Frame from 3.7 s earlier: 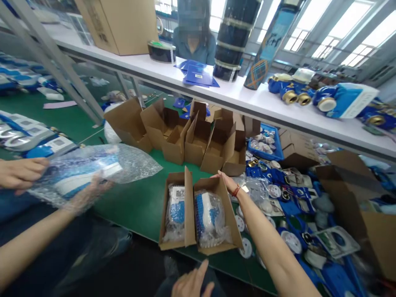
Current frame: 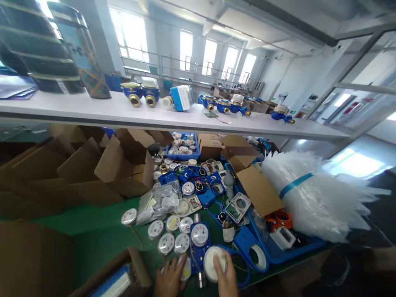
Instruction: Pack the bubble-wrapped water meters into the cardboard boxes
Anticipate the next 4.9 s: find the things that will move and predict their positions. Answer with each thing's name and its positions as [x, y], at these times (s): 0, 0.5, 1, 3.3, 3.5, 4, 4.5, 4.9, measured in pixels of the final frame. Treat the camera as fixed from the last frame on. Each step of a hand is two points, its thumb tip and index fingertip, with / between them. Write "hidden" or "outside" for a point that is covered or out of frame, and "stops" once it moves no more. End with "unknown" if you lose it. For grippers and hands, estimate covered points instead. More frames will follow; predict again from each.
blue water meter with white dial: [199, 243] [199, 243] [199, 243] [200, 245] [207, 233] [207, 162] [206, 160] [206, 159]
round white meter cap: [215, 262] [199, 177] hidden hidden hidden hidden hidden hidden
round dial with yellow label: [184, 268] [182, 169] hidden hidden hidden hidden hidden hidden
round white meter dial: [181, 243] [181, 243] [181, 243] [181, 243] [186, 250] [191, 180] hidden hidden
left hand: [178, 284]/[185, 257] [171, 190]/[165, 190] [169, 225]/[166, 232] unknown
right hand: [217, 256]/[217, 250] [206, 181]/[202, 181] unknown

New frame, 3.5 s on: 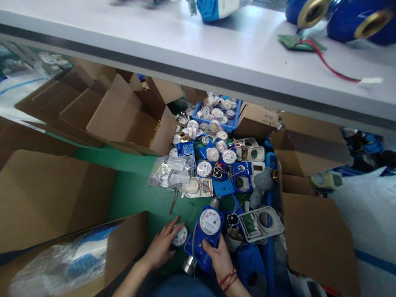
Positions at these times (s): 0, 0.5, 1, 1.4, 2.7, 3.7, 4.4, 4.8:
cardboard box with wrapped meter: [77, 260] [77, 260] [77, 260] [77, 260] [77, 260] [77, 260] [63, 294] outside
blue water meter with white dial: [207, 231] [243, 144] [243, 140] stops
blue plastic meter housing: [251, 268] [251, 268] [251, 268] [251, 268] [254, 216] [256, 157] stops
white cloth piece: [232, 239] [232, 239] [232, 239] [232, 239] [224, 190] [218, 160] stops
round white meter dial: [179, 235] [206, 169] hidden hidden hidden hidden hidden hidden
left hand: [171, 247]/[184, 223] [202, 162]/[194, 150] [212, 273]/[226, 243] [196, 275]/[219, 247] [240, 182]/[243, 183] outside outside outside
right hand: [204, 237]/[209, 225] [239, 144]/[241, 145] unknown

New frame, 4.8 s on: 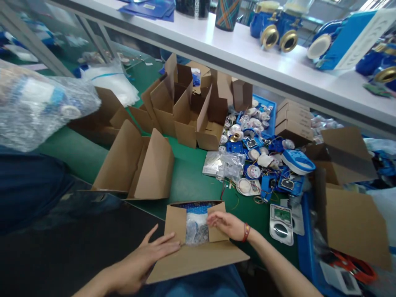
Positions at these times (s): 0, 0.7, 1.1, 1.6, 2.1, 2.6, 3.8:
cardboard box with wrapped meter: [197, 235] [198, 228] [198, 228] [197, 227] [198, 229] [265, 221] [258, 232]
cardboard box with wrapped meter: [147, 169] [147, 169] [147, 169] [147, 169] [147, 169] [163, 173] [189, 235]
left hand: [162, 270]/[181, 246] [194, 225]/[190, 209] [191, 218]/[194, 200] [186, 214]/[189, 195] [182, 220]/[182, 204] [169, 193]/[155, 182] [185, 208]/[181, 213]
right hand: [216, 226]/[208, 224] [212, 223]/[212, 205] [214, 217]/[213, 199] [219, 215]/[227, 199] [227, 225]/[230, 218] [239, 213]/[244, 200] [197, 234]/[197, 227]

